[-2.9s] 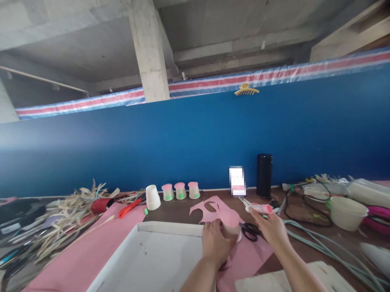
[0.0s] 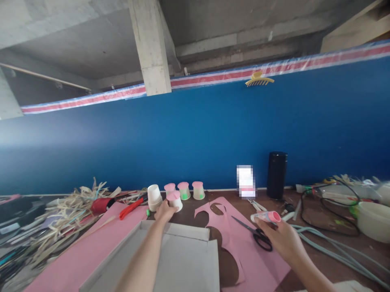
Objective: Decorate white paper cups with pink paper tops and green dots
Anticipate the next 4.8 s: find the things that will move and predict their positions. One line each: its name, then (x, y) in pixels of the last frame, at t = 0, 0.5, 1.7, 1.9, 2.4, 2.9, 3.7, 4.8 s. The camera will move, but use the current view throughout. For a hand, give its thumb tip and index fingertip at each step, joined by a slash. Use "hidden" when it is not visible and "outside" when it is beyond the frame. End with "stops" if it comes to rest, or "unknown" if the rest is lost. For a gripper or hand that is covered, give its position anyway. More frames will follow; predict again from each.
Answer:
left hand: (177, 208)/(170, 201) (178, 205)/(170, 203) (179, 205)/(169, 205) (179, 205)/(168, 205) (180, 205)/(167, 203) (171, 197)/(163, 203) (172, 209)/(168, 209) (181, 201)/(165, 202)

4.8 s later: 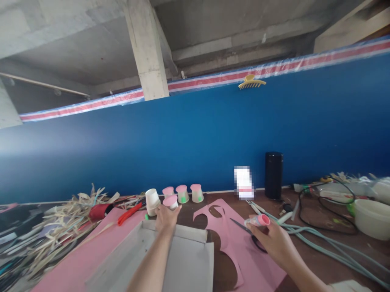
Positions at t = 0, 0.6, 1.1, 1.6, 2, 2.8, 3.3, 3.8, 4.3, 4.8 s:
pink glue stick: (258, 220) (257, 221) (257, 221) (256, 221) (259, 219) (260, 218) (255, 225) (247, 225) (248, 222) (240, 226)
white paper cup: (172, 206) (173, 206) (173, 205) (174, 207) (199, 211) (228, 237) (222, 227) (226, 233) (227, 224) (218, 227)
pink paper circle: (170, 200) (171, 200) (171, 199) (172, 200) (195, 201) (220, 221) (211, 215) (215, 219) (217, 211) (208, 215)
left hand: (179, 205)/(164, 207) (180, 206)/(165, 207) (179, 205)/(166, 206) (178, 206)/(168, 206) (199, 212)/(192, 203) (227, 236)/(208, 206) (221, 230)/(197, 203) (225, 237)/(205, 205) (224, 232)/(203, 205) (218, 222)/(196, 202)
right hand: (249, 222)/(248, 220) (249, 223)/(248, 220) (249, 224)/(248, 221) (248, 224)/(247, 222) (249, 220)/(248, 215) (251, 220)/(247, 212) (252, 223)/(245, 224) (246, 223)/(244, 224) (246, 218)/(244, 221) (238, 223)/(237, 226)

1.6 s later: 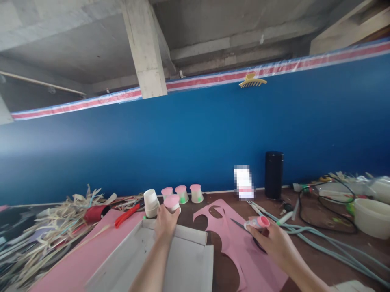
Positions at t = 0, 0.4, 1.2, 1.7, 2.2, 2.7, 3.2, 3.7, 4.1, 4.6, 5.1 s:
pink glue stick: (257, 221) (260, 219) (262, 219) (257, 225) (249, 226) (249, 223) (242, 227) (243, 227) (255, 222) (248, 225) (248, 225)
white paper cup: (174, 208) (199, 211) (229, 238) (224, 228) (227, 234) (228, 225) (219, 229) (218, 229) (223, 235) (225, 239) (225, 240)
pink paper circle: (171, 200) (194, 201) (221, 222) (212, 216) (216, 220) (218, 211) (209, 216) (208, 215) (215, 218) (220, 224) (220, 225)
left hand: (177, 207)/(167, 207) (199, 212)/(192, 203) (229, 238)/(208, 207) (223, 231)/(198, 204) (227, 238)/(205, 205) (226, 233)/(204, 205) (220, 223)/(197, 203) (218, 223)/(203, 204) (222, 231)/(212, 208) (225, 239)/(217, 209) (225, 238)/(216, 209)
right hand: (250, 225)/(248, 222) (251, 220)/(249, 215) (253, 221)/(248, 213) (254, 224)/(246, 225) (247, 223)/(245, 225) (248, 218)/(245, 222) (239, 223)/(238, 226) (239, 226)/(239, 227) (248, 224)/(246, 224) (240, 228)/(241, 232) (239, 230)/(243, 235)

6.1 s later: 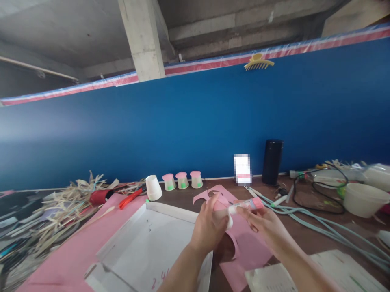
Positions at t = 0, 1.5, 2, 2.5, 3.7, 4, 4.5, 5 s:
right hand: (238, 206)/(240, 214) (236, 207)/(241, 216) (235, 210)/(239, 216) (238, 206)/(239, 214) (239, 206)/(237, 208) (241, 204)/(239, 203) (236, 210)/(234, 206) (235, 209)/(236, 211)

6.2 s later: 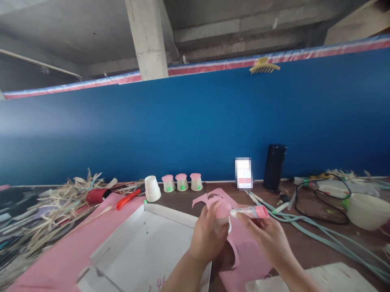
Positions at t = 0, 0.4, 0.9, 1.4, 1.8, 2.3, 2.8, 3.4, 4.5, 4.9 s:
pink glue stick: (249, 212) (248, 212) (247, 214) (256, 209) (276, 205) (252, 210) (246, 213) (249, 213) (241, 227) (239, 230)
right hand: (240, 215)/(239, 216) (238, 215)/(239, 218) (238, 217)/(236, 211) (246, 209)/(247, 207) (266, 200)/(267, 203) (245, 212)/(240, 206) (238, 219)/(236, 213) (241, 217)/(240, 209) (240, 223)/(231, 211) (247, 225)/(229, 211)

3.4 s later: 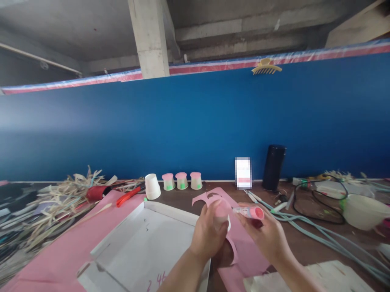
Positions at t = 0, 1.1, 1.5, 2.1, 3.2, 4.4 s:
pink glue stick: (248, 212) (240, 224) (239, 227) (267, 202) (280, 215) (284, 217)
white paper cup: (224, 222) (226, 224) (226, 225) (225, 223) (224, 223) (230, 230)
pink paper circle: (222, 208) (222, 208) (222, 207) (222, 208) (222, 209) (229, 216)
left hand: (223, 222)/(220, 200) (225, 221)/(221, 201) (228, 221)/(220, 201) (224, 223)/(220, 201) (224, 225)/(221, 202) (229, 232)/(229, 206)
right hand: (241, 215)/(239, 207) (240, 221)/(230, 209) (246, 223)/(228, 209) (258, 201)/(256, 200) (271, 209)/(281, 215) (239, 214)/(246, 222)

